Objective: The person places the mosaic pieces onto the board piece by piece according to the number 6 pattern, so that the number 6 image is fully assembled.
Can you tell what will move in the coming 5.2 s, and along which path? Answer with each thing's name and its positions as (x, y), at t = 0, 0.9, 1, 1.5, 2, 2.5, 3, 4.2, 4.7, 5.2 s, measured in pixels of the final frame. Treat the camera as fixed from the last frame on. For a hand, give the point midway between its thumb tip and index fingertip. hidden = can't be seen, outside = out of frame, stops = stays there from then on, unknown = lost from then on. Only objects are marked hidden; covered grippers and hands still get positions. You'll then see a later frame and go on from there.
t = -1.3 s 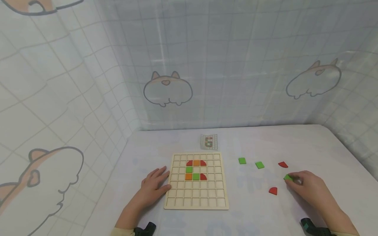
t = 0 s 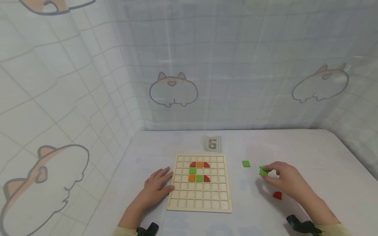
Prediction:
green square tile: (263, 172) (234, 176) (232, 177) (221, 181) (211, 184) (207, 186) stops
right hand: (259, 176) (229, 180) (227, 180) (216, 184) (206, 187) (202, 189) (200, 190) (217, 185) (236, 185) (252, 187)

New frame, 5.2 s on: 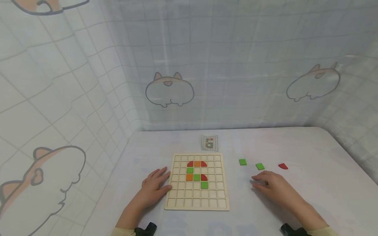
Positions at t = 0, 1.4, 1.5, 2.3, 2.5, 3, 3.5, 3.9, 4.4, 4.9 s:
red quarter-circle tile: hidden (272, 192) (272, 192) (273, 194) (273, 194) (272, 194) (262, 190) (250, 187) (231, 185) (217, 187)
right hand: (248, 185) (263, 196) (263, 196) (267, 199) (266, 199) (265, 198) (257, 195) (244, 192) (226, 190) (212, 192)

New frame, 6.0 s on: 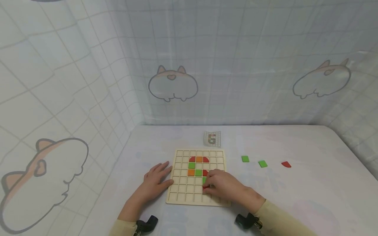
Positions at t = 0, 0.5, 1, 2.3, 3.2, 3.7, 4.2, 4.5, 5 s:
green square tile: (263, 164) (263, 164) (263, 164) (263, 164) (263, 164) (262, 164) (250, 163) (241, 165) (229, 170)
right hand: (198, 194) (199, 193) (212, 186) (253, 163) (258, 166) (258, 166) (246, 166) (236, 169) (224, 174)

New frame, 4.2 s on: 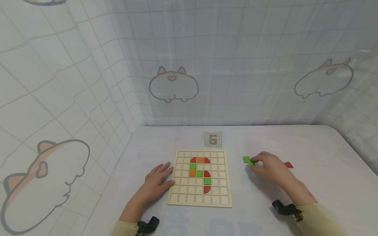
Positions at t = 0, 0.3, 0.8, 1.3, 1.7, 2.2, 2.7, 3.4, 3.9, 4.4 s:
green square tile: (251, 163) (242, 165) (230, 171) (216, 176) (208, 181) (200, 188) stops
right hand: (247, 167) (238, 169) (225, 175) (211, 181) (201, 186) (194, 192) (192, 192) (193, 190) (199, 187) (218, 178)

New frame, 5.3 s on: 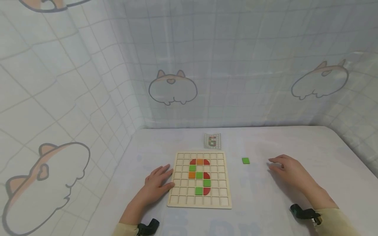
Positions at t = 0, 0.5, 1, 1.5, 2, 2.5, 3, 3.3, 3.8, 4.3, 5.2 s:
red quarter-circle tile: (286, 165) (286, 165) (287, 165) (286, 165) (273, 163) (252, 164) (234, 169) (220, 171) (200, 184) (192, 188) (191, 190)
right hand: (266, 166) (282, 167) (286, 169) (286, 170) (272, 168) (250, 168) (230, 173) (217, 176) (197, 188) (188, 192) (188, 196)

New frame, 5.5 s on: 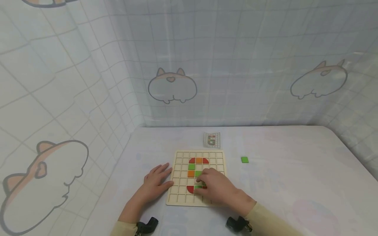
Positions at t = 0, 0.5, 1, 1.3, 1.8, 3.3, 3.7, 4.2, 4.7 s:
green square tile: (245, 160) (245, 160) (245, 160) (245, 160) (245, 160) (243, 161) (237, 161) (226, 163) (212, 168)
right hand: (190, 190) (202, 181) (219, 171) (227, 168) (238, 162) (239, 164) (233, 165) (222, 168) (207, 173)

